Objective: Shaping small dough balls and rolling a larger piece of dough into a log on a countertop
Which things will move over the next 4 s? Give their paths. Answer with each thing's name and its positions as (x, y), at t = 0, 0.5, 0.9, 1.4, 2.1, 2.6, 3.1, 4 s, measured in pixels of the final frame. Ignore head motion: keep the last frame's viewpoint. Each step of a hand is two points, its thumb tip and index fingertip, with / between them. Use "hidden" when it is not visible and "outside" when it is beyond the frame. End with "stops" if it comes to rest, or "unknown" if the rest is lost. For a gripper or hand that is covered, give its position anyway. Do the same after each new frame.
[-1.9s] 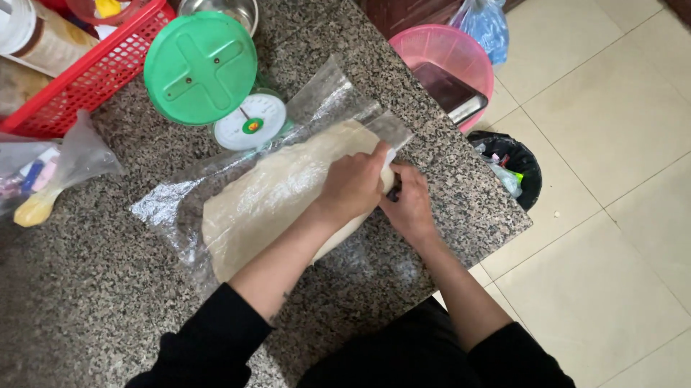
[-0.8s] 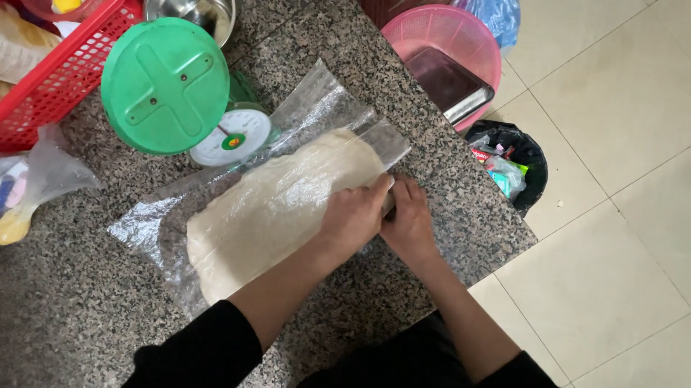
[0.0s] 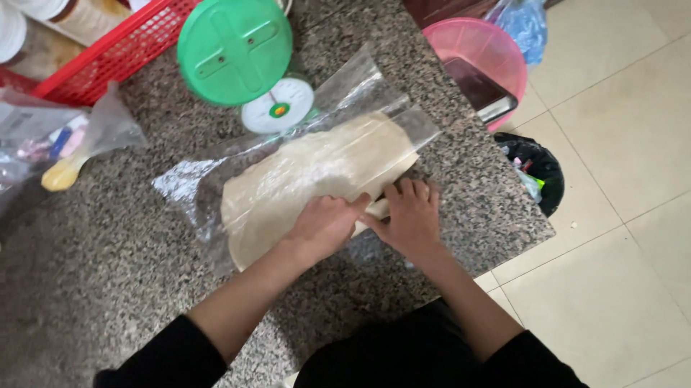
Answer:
white plastic dough scraper: hidden hidden (367, 191) hidden hidden hidden hidden (207, 343)
long dough strip: (375, 212) (378, 213) (369, 221) (361, 236) (358, 241) (349, 255) (349, 256) (357, 254)
left hand: (353, 219)/(363, 207) (360, 227)/(375, 206) (360, 209)/(370, 185) (299, 257)/(311, 244) (323, 244)/(341, 220) (256, 271)/(273, 254) (270, 261)/(289, 242) (330, 303)/(310, 267)
right hand: (362, 216)/(391, 192) (364, 216)/(384, 202) (365, 234)/(391, 223) (321, 248)/(345, 229) (320, 248)/(340, 241) (291, 273)/(303, 249) (286, 285)/(293, 254) (377, 264)/(362, 237)

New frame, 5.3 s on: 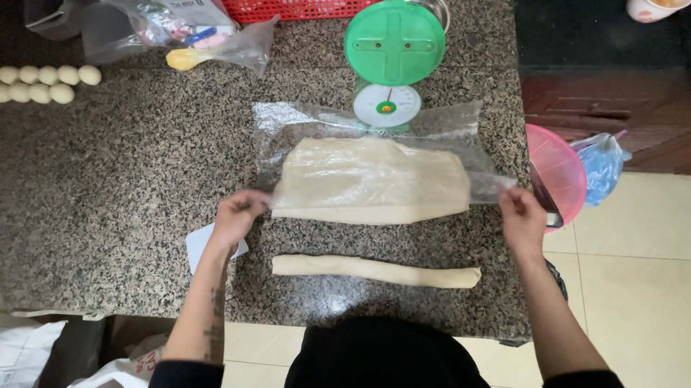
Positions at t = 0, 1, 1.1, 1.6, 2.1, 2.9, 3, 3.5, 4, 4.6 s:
white plastic dough scraper: (205, 248) (205, 248) (205, 248) (218, 246) (210, 277) (265, 269) (257, 272) (293, 277) (295, 252) (273, 278)
long dough strip: (376, 269) (366, 267) (369, 270) (375, 277) (372, 276) (379, 277) (379, 278) (382, 276) (380, 275) (386, 280)
small dough piece: hidden hidden hidden hidden hidden hidden hidden (283, 272) (283, 272) (288, 256)
left hand: (268, 207)/(272, 198) (329, 276)/(315, 258) (328, 281)/(314, 261) (233, 255)/(211, 227) (230, 268)/(197, 253) (285, 288)/(273, 268) (282, 289)/(268, 271) (306, 302)/(301, 279) (309, 276)/(306, 254) (281, 301)/(273, 281)
right hand: (501, 194)/(504, 191) (402, 280)/(401, 261) (404, 285)/(402, 266) (439, 295)/(443, 270) (352, 300)/(351, 263) (313, 286)/(306, 257) (313, 287)/(306, 257) (321, 279)/(311, 265) (317, 281)/(310, 265) (289, 264)/(285, 243)

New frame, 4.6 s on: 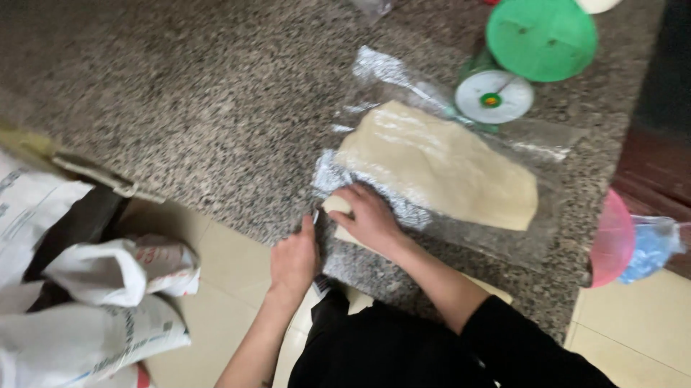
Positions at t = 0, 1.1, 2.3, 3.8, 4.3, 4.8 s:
white plastic dough scraper: (316, 219) (339, 216) (331, 245) (372, 229) (302, 252) (303, 246)
long dough strip: (421, 264) (426, 263) (436, 270) stops
small dough piece: (336, 205) (540, 51) (540, 51) (406, 168) (341, 227) (262, 152)
small dough piece: hidden hidden (347, 222) (572, 56) stops
left hand: (312, 244)/(309, 223) (339, 243)/(334, 220) (320, 270)/(323, 253) (351, 239)/(361, 232) (291, 261)/(298, 255) (295, 258)/(301, 248)
right hand: (334, 212)/(338, 192) (363, 247)/(365, 226) (347, 236)/(345, 210) (409, 161)/(403, 150) (336, 235)/(339, 220) (243, 155)/(245, 129)

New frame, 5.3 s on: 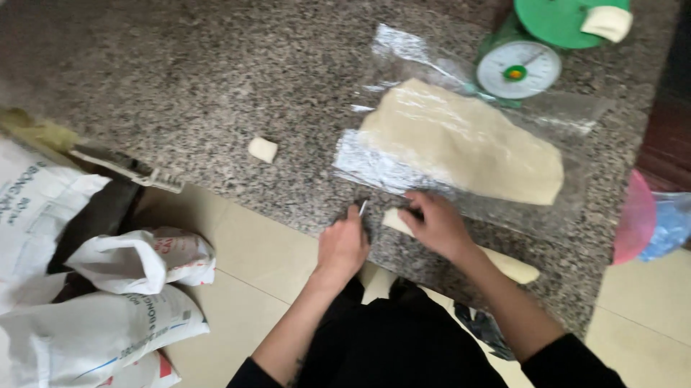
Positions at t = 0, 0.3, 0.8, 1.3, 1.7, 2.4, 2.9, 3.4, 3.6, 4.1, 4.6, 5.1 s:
white plastic dough scraper: (362, 209) (385, 202) (424, 221) (425, 210) (402, 249) (382, 197) (408, 225) (426, 226) (425, 220) (364, 230) (329, 214) (338, 210)
long dough strip: (470, 250) (465, 245) (474, 247) (475, 249) (485, 252) stops
small dough piece: (607, 23) (607, 23) (607, 23) (607, 23) (607, 23) (598, 37) (591, 49) (474, 167) (453, 174) (403, 221) (329, 127) (289, 134)
small dough piece: hidden hidden hidden (400, 215) (400, 215) (550, 15) (568, 18) stops
left hand: (362, 233)/(356, 215) (382, 228)/(375, 205) (415, 248)/(416, 226) (423, 237)/(421, 222) (387, 269)/(396, 246) (370, 219)/(374, 199) (393, 231)/(407, 228) (410, 236)/(419, 230) (405, 230)/(414, 225) (346, 245)/(355, 236) (319, 233)/(324, 220) (339, 223)/(334, 219)
right hand: (397, 210)/(403, 196) (415, 245)/(418, 218) (422, 242)/(421, 225) (419, 241)/(419, 225) (410, 241)/(416, 214) (538, 35)/outside (580, 54)/(606, 36) (480, 162)/(470, 151) (455, 173)/(452, 157) (400, 226)/(406, 216) (326, 133)/(331, 112) (374, 187)/(379, 167)

